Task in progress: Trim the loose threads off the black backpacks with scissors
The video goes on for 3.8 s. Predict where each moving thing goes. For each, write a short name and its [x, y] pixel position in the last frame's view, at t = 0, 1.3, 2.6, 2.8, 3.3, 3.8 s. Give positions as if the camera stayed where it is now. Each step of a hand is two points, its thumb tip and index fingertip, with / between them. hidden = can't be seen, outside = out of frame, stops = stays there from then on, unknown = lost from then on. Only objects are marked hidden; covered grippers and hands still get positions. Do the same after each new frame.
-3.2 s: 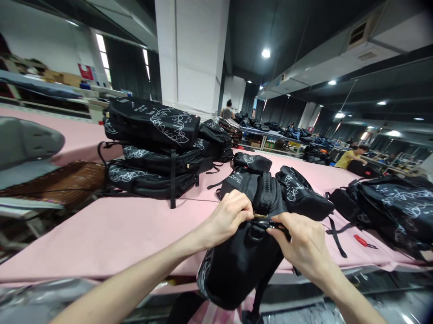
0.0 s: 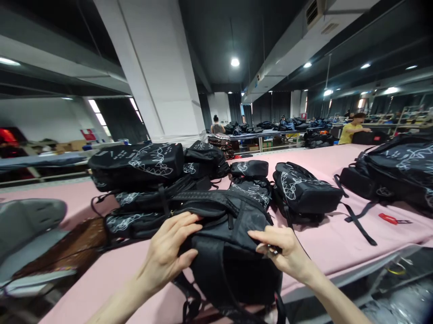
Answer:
black backpack with white scribbles: [229, 254] [230, 264] [224, 270] [223, 270] [222, 256] [220, 251]
small thread scissors: [272, 248] [241, 200] [265, 199] [266, 198] [263, 220] [260, 242]
left hand: [195, 249]/[200, 229] [247, 264]/[244, 231] [211, 202]/[210, 214] [200, 206]/[207, 208] [241, 232]/[236, 238] [232, 202]/[234, 206]
right hand: [260, 246]/[248, 237] [237, 206]/[226, 202] [252, 209]/[266, 214] [252, 204]/[265, 211] [272, 195]/[277, 208] [242, 235]/[249, 245]

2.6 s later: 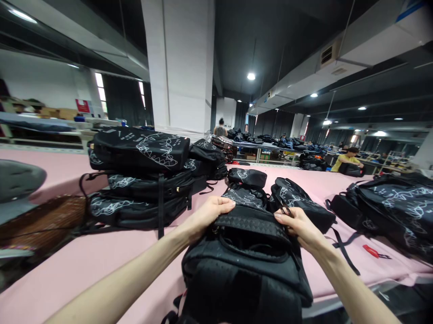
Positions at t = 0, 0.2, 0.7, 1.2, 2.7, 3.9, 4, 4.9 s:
black backpack with white scribbles: [245, 268] [247, 268] [244, 255] [238, 250] [249, 253] [248, 253] [249, 253] [253, 254]
small thread scissors: [285, 210] [285, 209] [280, 228] [274, 249] [291, 236] [298, 234] [299, 234] [295, 247]
left hand: [240, 203]/[233, 214] [234, 204]/[236, 207] [264, 236]/[254, 240] [255, 207]/[252, 211] [274, 211]/[271, 224] [276, 221]/[272, 226] [276, 220]/[272, 225] [278, 225]/[276, 232]
right hand: [274, 216]/[283, 224] [273, 212]/[282, 221] [292, 207]/[292, 220] [259, 239]/[262, 250] [291, 237]/[287, 235] [301, 234]/[301, 233] [302, 235]/[302, 234] [294, 252]/[293, 245]

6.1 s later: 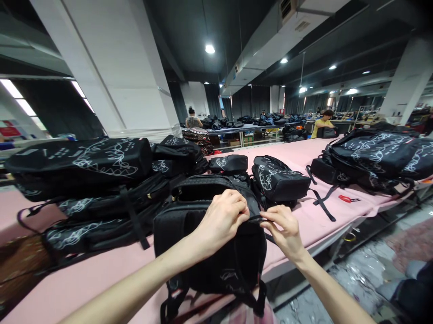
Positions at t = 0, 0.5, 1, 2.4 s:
black backpack with white scribbles: [210, 239] [210, 241] [207, 244] [191, 258]
small thread scissors: [265, 219] [262, 219] [256, 219] [249, 251]
left hand: [246, 213]/[246, 220] [245, 212]/[245, 220] [237, 208]/[235, 218] [152, 250]/[161, 260]
right hand: [263, 222]/[259, 215] [262, 221]/[258, 215] [256, 215]/[253, 212] [229, 256]/[241, 263]

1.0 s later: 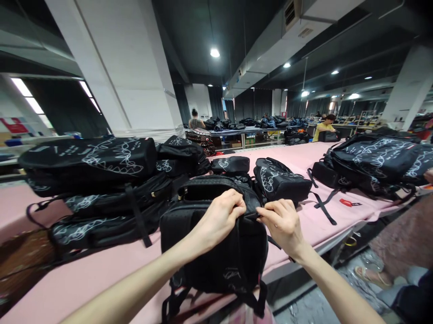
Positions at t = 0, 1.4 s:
black backpack with white scribbles: [214, 239] [199, 252]
small thread scissors: [260, 218] [254, 248]
left hand: [242, 206]/[240, 216] [163, 244]/[170, 254]
right hand: [260, 214]/[257, 211] [234, 252]/[245, 259]

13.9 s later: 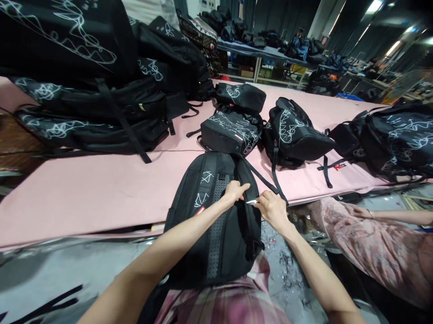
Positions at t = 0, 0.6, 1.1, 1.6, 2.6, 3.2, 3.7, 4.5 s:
black backpack with white scribbles: [213, 221] [211, 222] [213, 223] [213, 226] [211, 228] [211, 224] [224, 181] [226, 186]
small thread scissors: [253, 202] [272, 198] [265, 223] [255, 208] [253, 206] [255, 207] [270, 174] [275, 179]
left hand: [249, 185]/[244, 191] [244, 181]/[246, 193] [237, 200]/[239, 201] [239, 199]/[242, 196] [238, 203]/[239, 201] [229, 204]/[226, 210] [245, 142]/[248, 136] [257, 154]/[249, 156]
right hand: [256, 203]/[257, 204] [266, 202]/[267, 199] [255, 221]/[254, 221] [257, 210]/[257, 208] [252, 207]/[253, 207] [248, 202]/[248, 203] [262, 173]/[258, 173] [268, 176]/[260, 181]

